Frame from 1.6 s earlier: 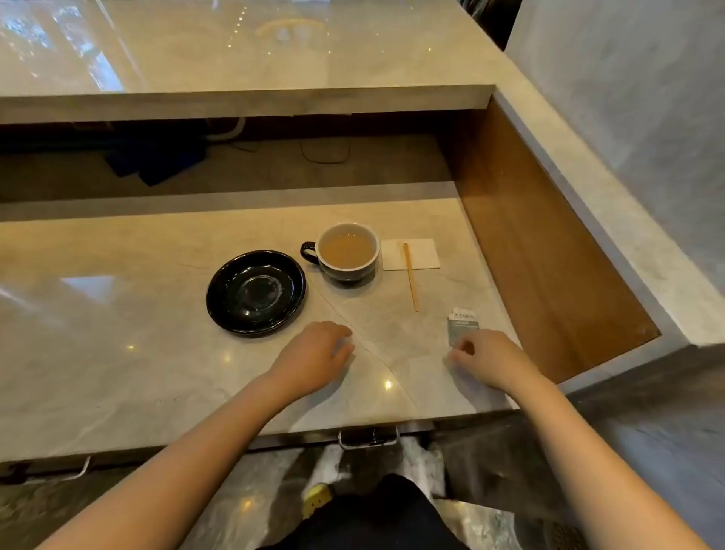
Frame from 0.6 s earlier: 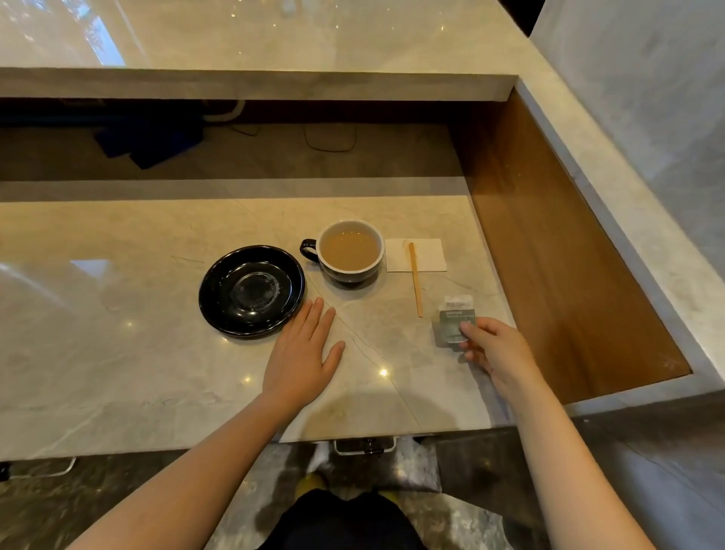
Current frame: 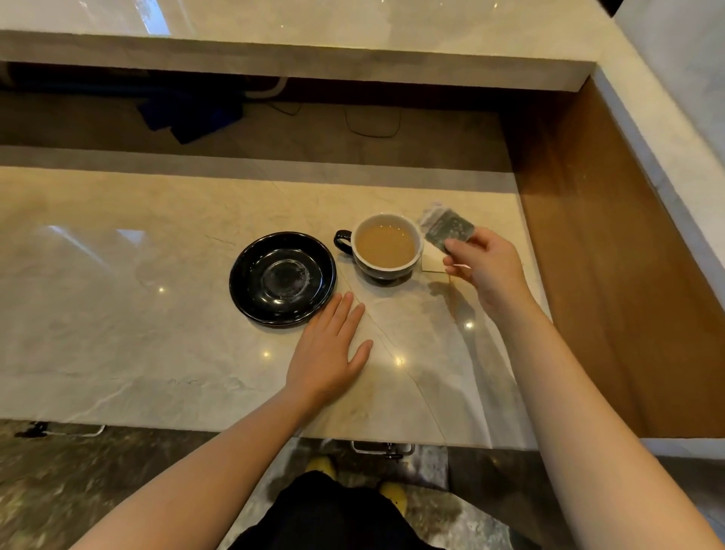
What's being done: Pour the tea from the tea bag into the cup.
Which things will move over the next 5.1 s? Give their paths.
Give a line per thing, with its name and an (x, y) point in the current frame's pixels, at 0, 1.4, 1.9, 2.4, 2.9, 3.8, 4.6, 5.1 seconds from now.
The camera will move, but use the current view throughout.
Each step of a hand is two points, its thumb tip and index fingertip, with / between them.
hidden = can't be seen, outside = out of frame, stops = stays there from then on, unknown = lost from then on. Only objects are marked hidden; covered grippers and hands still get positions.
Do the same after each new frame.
grey-green tea bag packet: (446, 228) (409, 221) (403, 218) stops
left hand: (370, 337)/(360, 295) (371, 337)/(361, 296) (376, 221)/(375, 202) (392, 209)/(395, 208) (391, 215)/(390, 212) (394, 216)/(393, 213) (389, 212)/(393, 205) (390, 213)/(389, 213)
right hand: (448, 242)/(446, 233) (413, 222)/(417, 223) (410, 219)/(411, 222) (418, 221)/(415, 223) (424, 215)/(416, 210) (405, 215)/(415, 223) (398, 214)/(410, 223) (410, 217)/(408, 214)

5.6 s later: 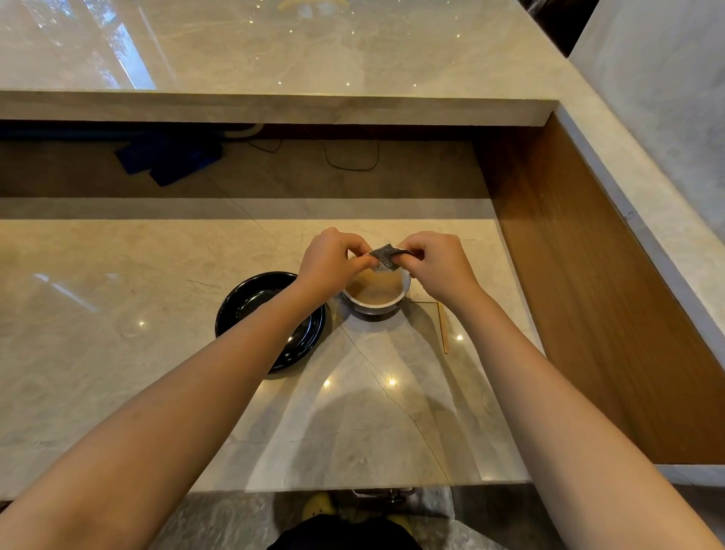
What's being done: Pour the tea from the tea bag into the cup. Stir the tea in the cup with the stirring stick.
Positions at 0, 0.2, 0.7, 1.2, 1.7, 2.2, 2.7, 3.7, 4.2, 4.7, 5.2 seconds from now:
grey-green tea bag packet: (386, 256) (392, 259) (397, 268) (450, 286) (505, 385) (524, 403) stops
wooden stirring stick: (441, 324) (441, 324) (441, 324) (441, 324) (441, 324) (441, 324) (447, 316) (417, 289) (379, 263) (407, 270) (407, 255)
left hand: (378, 254)/(377, 255) (377, 257)/(379, 252) (385, 248)/(383, 245) (379, 374)/(377, 359) (385, 396)/(381, 352) (389, 400)/(381, 350) (380, 398)/(372, 349) stops
right hand: (396, 252)/(392, 254) (386, 259)/(388, 250) (400, 261)/(400, 259) (453, 286)/(452, 282) (510, 380)/(511, 374) (531, 398)/(540, 389) (444, 342)/(457, 346) (445, 279)/(443, 281) (379, 235)/(374, 241) (422, 239)/(411, 249) (428, 234)/(416, 240)

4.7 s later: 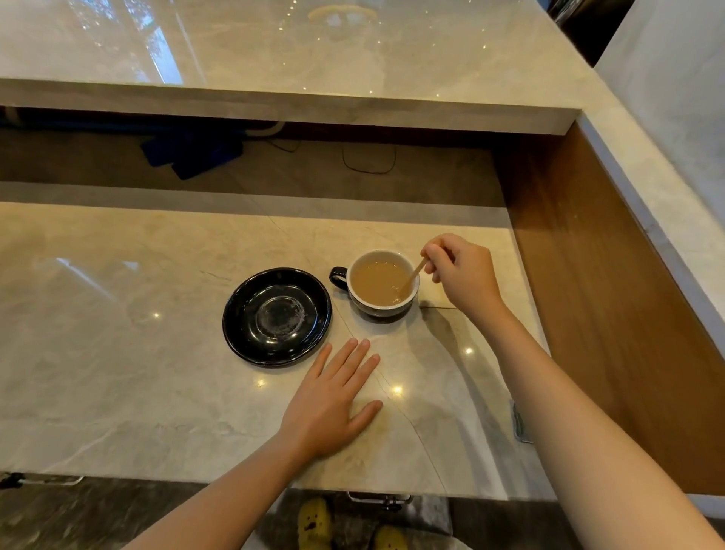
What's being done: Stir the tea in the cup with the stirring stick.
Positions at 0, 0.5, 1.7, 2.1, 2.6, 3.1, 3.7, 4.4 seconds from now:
wooden stirring stick: (416, 272) (417, 258) (404, 282) (422, 266) (381, 275) (410, 284) (432, 268) (478, 265)
right hand: (433, 242)/(421, 252) (439, 237)/(427, 244) (426, 260)/(414, 265) (441, 247)/(432, 251) (394, 257)/(386, 257) (425, 265)/(417, 268) (455, 250)/(445, 249) (510, 266)/(500, 261)

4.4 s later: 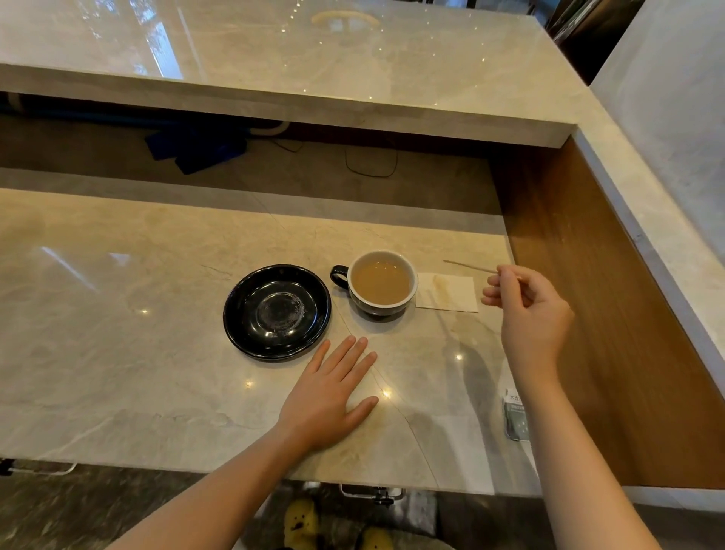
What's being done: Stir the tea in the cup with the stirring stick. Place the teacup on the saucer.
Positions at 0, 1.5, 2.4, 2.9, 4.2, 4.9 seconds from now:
wooden stirring stick: (476, 268) (443, 311) (443, 319) stops
black teacup with white rim: (382, 282) (382, 282) (382, 282) (380, 282) (333, 261) (260, 293)
left hand: (377, 394)/(374, 348) (377, 394)/(375, 347) (326, 282)/(324, 271) (346, 267)/(344, 278) (297, 258)/(283, 268) (229, 296)/(220, 310)
right hand: (507, 270)/(497, 265) (446, 332)/(453, 337) (378, 368)/(401, 336) (379, 368)/(401, 337) (378, 367)/(400, 338) (323, 324)/(318, 313)

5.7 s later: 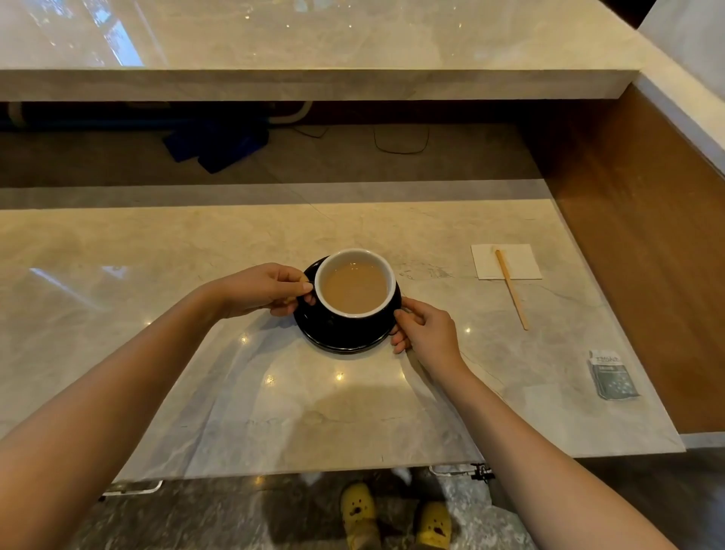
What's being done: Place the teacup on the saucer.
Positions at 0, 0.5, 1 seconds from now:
left hand: (310, 288)/(310, 307) (310, 290)/(312, 296) (299, 288)/(304, 277)

